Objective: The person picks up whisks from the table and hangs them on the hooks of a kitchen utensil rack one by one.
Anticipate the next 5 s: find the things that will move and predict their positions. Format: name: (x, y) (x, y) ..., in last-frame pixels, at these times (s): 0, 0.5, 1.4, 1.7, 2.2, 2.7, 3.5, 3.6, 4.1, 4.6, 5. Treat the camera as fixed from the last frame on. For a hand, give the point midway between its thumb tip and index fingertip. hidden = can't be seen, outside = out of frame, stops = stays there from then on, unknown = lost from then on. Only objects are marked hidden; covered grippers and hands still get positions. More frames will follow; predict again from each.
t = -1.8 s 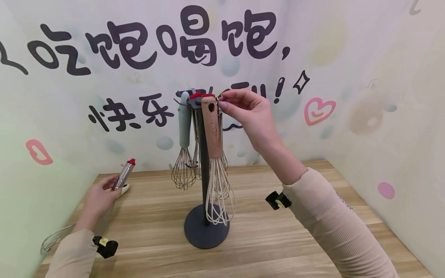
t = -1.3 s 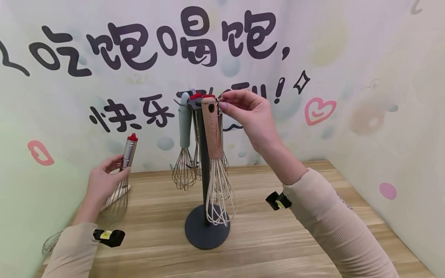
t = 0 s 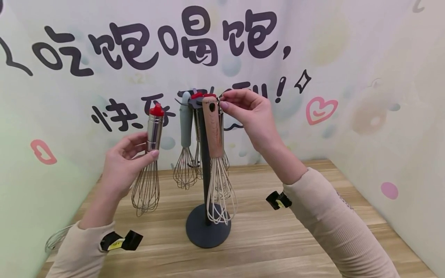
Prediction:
steel whisk with red cap: (151, 158) (155, 156) (160, 153) (161, 152) (162, 151) (161, 153) (171, 154) (173, 152) (178, 151) (174, 150) (170, 148)
left hand: (155, 143) (160, 140) (165, 136) (167, 135) (167, 135) (167, 135) (175, 138) (176, 138) (179, 138) (177, 136) (174, 135)

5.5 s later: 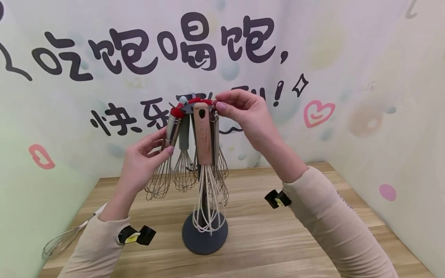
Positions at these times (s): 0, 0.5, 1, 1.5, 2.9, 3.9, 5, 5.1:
white-handled whisk: (83, 225) (83, 225) (83, 225) (83, 225) (83, 225) (83, 225) (98, 211) (99, 211)
left hand: (171, 136) (167, 137) (171, 141) (175, 142) (120, 169) (95, 207) (101, 213) (101, 212)
right hand: (217, 103) (214, 100) (221, 94) (214, 99) (212, 103) stops

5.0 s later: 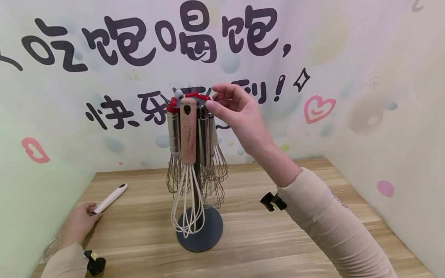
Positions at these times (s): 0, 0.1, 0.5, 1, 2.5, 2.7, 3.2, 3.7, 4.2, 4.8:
white-handled whisk: (92, 213) (93, 213) (92, 206) (99, 187) (125, 159) (125, 159) (129, 159) (132, 160) (132, 164) (143, 167)
left hand: (97, 209) (98, 208) (99, 199) (105, 181) (131, 145) (134, 144) (136, 143) (138, 144) (141, 146) (146, 150)

